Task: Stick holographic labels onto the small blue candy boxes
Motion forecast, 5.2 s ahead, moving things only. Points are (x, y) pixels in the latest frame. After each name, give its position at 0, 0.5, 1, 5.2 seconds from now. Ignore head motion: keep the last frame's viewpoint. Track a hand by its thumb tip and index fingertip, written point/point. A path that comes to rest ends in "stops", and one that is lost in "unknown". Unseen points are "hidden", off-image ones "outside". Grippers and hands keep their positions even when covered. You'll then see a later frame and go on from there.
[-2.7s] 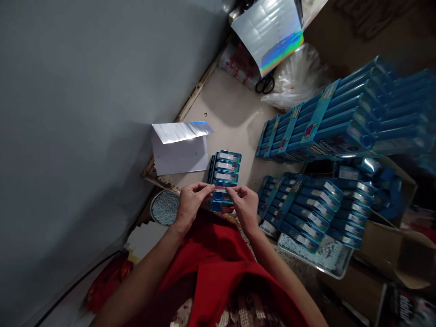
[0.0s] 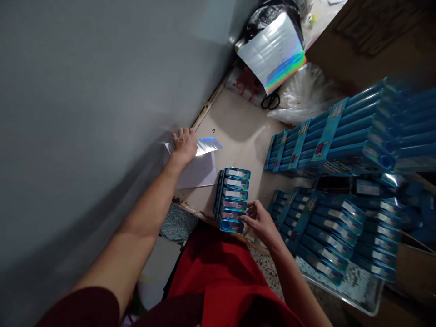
folded holographic label sheet: (196, 161) (186, 174) (183, 176) (188, 176)
right hand: (240, 215)/(247, 209) (201, 147)/(196, 138) (202, 172)/(201, 174) (211, 162)/(205, 156)

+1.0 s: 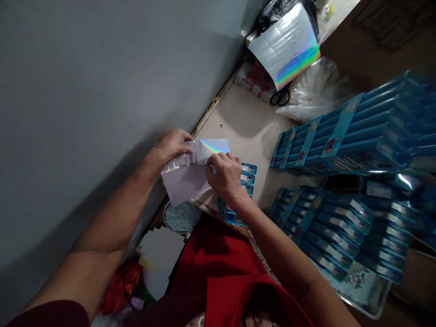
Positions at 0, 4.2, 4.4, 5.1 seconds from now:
folded holographic label sheet: (191, 168) (195, 169) (188, 179) (186, 193)
right hand: (210, 164)/(209, 166) (219, 156)/(213, 149) (198, 149)/(193, 140) (200, 165)/(193, 154)

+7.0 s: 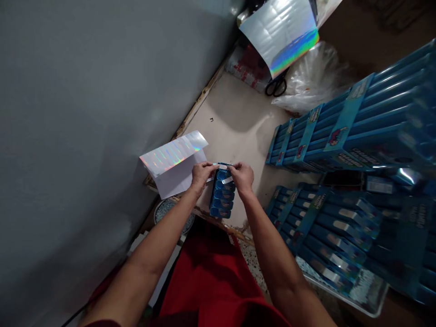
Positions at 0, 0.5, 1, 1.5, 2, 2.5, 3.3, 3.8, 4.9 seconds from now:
folded holographic label sheet: (176, 163) (176, 163) (176, 163) (176, 163) (181, 167) (169, 174) (172, 174) (176, 166) (176, 166)
holographic label strip: hidden hidden hidden hidden hidden hidden hidden (197, 191) (189, 211)
left hand: (220, 165)/(216, 167) (215, 167)/(218, 177) (217, 176)/(214, 179) (220, 174)/(213, 175) (183, 143)/(183, 141) (179, 148)/(182, 151) (181, 155)/(182, 155) (185, 174)/(200, 180) (184, 201)/(180, 201)
right hand: (230, 166)/(231, 169) (229, 163)/(240, 169) (229, 176)/(238, 173) (228, 175)/(240, 172) (232, 164)/(233, 160) (188, 155)/(181, 143) (193, 174)/(194, 176) (213, 197)/(220, 194) (233, 194)/(238, 195)

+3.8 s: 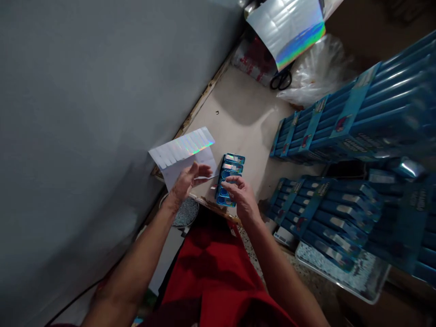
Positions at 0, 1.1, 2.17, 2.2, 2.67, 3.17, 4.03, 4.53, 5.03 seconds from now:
holographic label strip: (206, 178) (199, 197) (228, 178) (228, 177) stops
holographic label strip: hidden (241, 201) (233, 196) (232, 196) (231, 193) (243, 187) (226, 186) stops
left hand: (196, 161)/(209, 168) (194, 187)/(190, 188) (221, 176)/(220, 176) (222, 175)/(221, 175) (221, 173)/(221, 173) (216, 174)/(211, 170) (221, 183)/(215, 187) (222, 181)/(217, 183) (200, 137)/(196, 130)
right hand: (224, 182)/(229, 181) (241, 181)/(245, 183) (235, 179)/(236, 183) (236, 178)/(236, 182) (235, 175)/(235, 179) (241, 169)/(247, 175) (234, 183)/(243, 182) (233, 183)/(243, 181) unknown

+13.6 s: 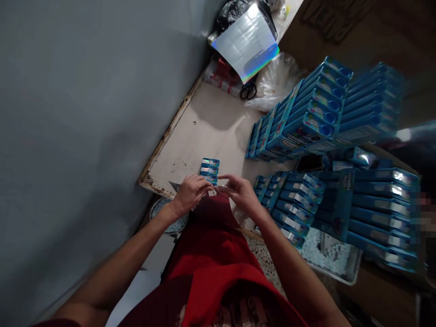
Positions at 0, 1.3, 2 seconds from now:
full holographic label sheet: (214, 207) (208, 208) (202, 204)
left hand: (214, 189)/(212, 190) (199, 192)/(200, 192) (196, 190)/(198, 193)
right hand: (218, 189)/(217, 186) (210, 189)/(210, 192) (200, 192)/(200, 192)

